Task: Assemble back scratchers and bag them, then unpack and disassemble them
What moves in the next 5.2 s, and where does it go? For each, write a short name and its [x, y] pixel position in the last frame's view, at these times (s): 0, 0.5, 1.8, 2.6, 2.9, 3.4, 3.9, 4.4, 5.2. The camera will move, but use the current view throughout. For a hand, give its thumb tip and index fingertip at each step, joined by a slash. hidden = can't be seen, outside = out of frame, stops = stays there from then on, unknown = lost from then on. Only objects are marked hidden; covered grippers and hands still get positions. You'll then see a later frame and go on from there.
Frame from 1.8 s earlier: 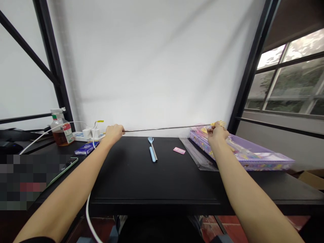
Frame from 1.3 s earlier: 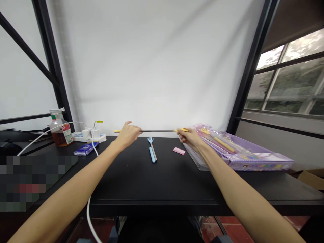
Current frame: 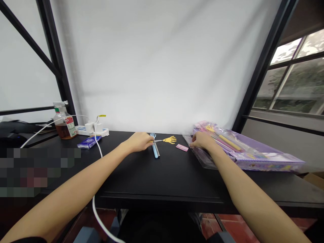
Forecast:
yellow back scratcher: [156, 141] [156, 140] [164, 123] [167, 144] [168, 137] [166, 132] [156, 130] [153, 127] [153, 134]
clear plastic sleeve: [200, 154] [200, 153] [156, 137] [142, 134] [143, 137] [143, 129] [146, 124] [143, 118] [152, 135]
left hand: [153, 143]/[152, 145] [153, 143]/[152, 145] [150, 132]/[145, 118] [152, 129]/[148, 125] [151, 128]/[147, 125] [151, 124]/[153, 121] [159, 127]/[165, 129] [157, 124]/[163, 127] [158, 132]/[156, 128]
right hand: [193, 145]/[193, 143] [196, 146]/[193, 144] [168, 129]/[167, 131] [177, 142]/[179, 145] [177, 138]/[177, 139] [172, 132]/[175, 134] [165, 135]/[171, 135] [165, 143]/[174, 137] [167, 146]/[166, 146]

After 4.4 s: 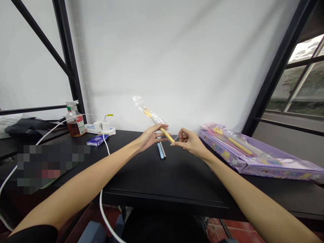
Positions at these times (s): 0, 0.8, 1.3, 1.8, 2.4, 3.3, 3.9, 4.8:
yellow back scratcher: [159, 128] [159, 134] [161, 133] [161, 133] [175, 176] [178, 182] [178, 183] [182, 188]
clear plastic sleeve: [152, 118] [159, 135] [158, 130] [158, 129] [181, 184] [184, 188] [184, 188] [186, 192]
pink label card: hidden hidden hidden hidden [187, 146] [176, 134] [165, 138] [165, 147]
left hand: [164, 124]/[170, 128] [164, 132]/[162, 128] [166, 133]/[164, 125] [164, 126]/[162, 120] [171, 150]/[172, 142] [165, 135]/[164, 136] [167, 133]/[166, 132] [168, 140]/[167, 137]
right hand: [172, 144]/[180, 138] [174, 147]/[172, 147] [173, 150]/[176, 148] [172, 142]/[172, 135] [182, 143]/[187, 144] [176, 135]/[174, 135] [174, 138]/[167, 135] [170, 143]/[176, 144]

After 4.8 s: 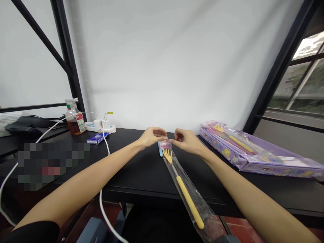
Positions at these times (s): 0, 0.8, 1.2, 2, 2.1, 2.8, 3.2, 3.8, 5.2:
yellow back scratcher: [182, 186] [177, 160] [177, 138] [168, 130] [168, 130] [219, 124] [239, 136] [239, 138] hidden
clear plastic sleeve: [186, 189] [181, 163] [178, 136] [168, 130] [168, 130] [216, 122] [240, 135] [239, 137] hidden
pink label card: [166, 144] [159, 124] [169, 104] [146, 101] [145, 102] [195, 105] [227, 122] [226, 122] hidden
left hand: [169, 138]/[167, 135] [167, 130]/[157, 116] [175, 118]/[172, 115] [159, 112]/[154, 110] [159, 112]/[154, 110] [204, 121]/[193, 118] [219, 148]/[218, 139] [220, 148]/[222, 142] [162, 147]/[163, 145]
right hand: [170, 141]/[176, 141] [167, 140]/[171, 139] [176, 128]/[181, 128] [172, 141]/[173, 143] [172, 139]/[174, 143] [219, 129]/[221, 134] [238, 136]/[239, 133] [238, 138]/[236, 136] [167, 149]/[164, 149]

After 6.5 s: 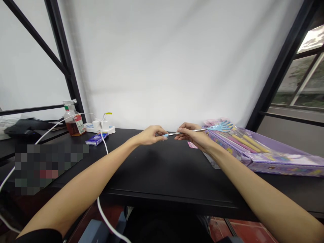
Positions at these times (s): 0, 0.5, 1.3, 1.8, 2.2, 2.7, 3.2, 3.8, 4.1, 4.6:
telescopic rod with blue claw: [197, 130] [197, 131] [182, 127] [184, 128] [183, 131] [176, 131] [196, 122] [202, 121] [190, 125] [185, 118]
light blue handle: [159, 137] [161, 137] [157, 131] [159, 132] [159, 134] [157, 134] [139, 130] [131, 131] [146, 133] [129, 125]
left hand: [168, 138]/[170, 136] [171, 138]/[169, 142] [169, 133]/[167, 136] [169, 133]/[162, 141] [172, 135]/[163, 142] [171, 135]/[169, 138] [149, 131]/[147, 132] [141, 133]/[140, 133] [156, 134]/[152, 135] [142, 127]/[140, 128]
right hand: [177, 129]/[181, 131] [181, 129]/[191, 142] [187, 118]/[198, 130] [187, 121]/[192, 133] [182, 125]/[186, 137] [172, 128]/[174, 138] [209, 111]/[207, 122] [220, 109]/[216, 121] [186, 118]/[187, 132] [214, 108]/[216, 114]

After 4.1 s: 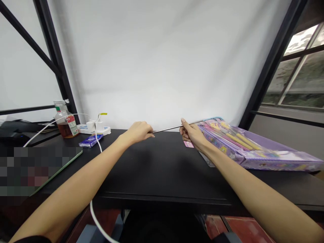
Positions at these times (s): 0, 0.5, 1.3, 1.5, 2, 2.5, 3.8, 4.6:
telescopic rod with blue claw: [186, 125] [179, 119] [174, 127] [175, 122] [186, 120] [177, 123] [189, 119] [172, 129]
light blue handle: [142, 134] [125, 126] [152, 131] [135, 129] [117, 127] [141, 127] [121, 126] [151, 138]
left hand: [152, 135]/[149, 135] [138, 128]/[136, 129] [168, 131]/[163, 134] [146, 131]/[143, 132] [126, 128]/[127, 127] [158, 127]/[157, 131] [133, 127]/[133, 128] [168, 136]/[163, 140]
right hand: [182, 117]/[183, 131] [209, 107]/[211, 113] [173, 124]/[171, 126] [197, 111]/[197, 116] [240, 113]/[234, 113] [186, 118]/[186, 120] [235, 109]/[230, 111] [181, 121]/[176, 121]

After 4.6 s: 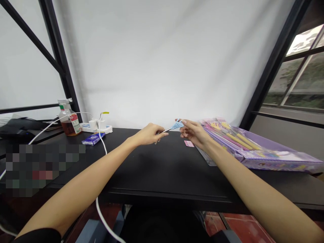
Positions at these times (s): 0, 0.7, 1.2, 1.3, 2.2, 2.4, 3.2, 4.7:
telescopic rod with blue claw: [172, 128] [173, 139] [172, 124] [165, 117] [173, 109] [172, 110] [164, 141] [150, 119]
light blue handle: [152, 137] [152, 141] [147, 139] [153, 145] [184, 128] [184, 129] [187, 140] [168, 133]
clear plastic sleeve: [207, 156] [208, 149] [177, 152] [172, 152] [164, 146] [164, 146] [152, 121] [146, 116]
left hand: [169, 134]/[163, 139] [165, 143]/[164, 145] [168, 129]/[167, 133] [167, 125]/[164, 129] [160, 148]/[165, 147] [163, 149]/[161, 144] [154, 127]/[152, 127] [161, 123]/[160, 124]
right hand: [181, 121]/[176, 121] [202, 142]/[199, 140] [172, 143]/[171, 143] [169, 148]/[166, 147] [180, 125]/[180, 125] [180, 126]/[178, 126] [181, 142]/[184, 145] [173, 141]/[173, 136]

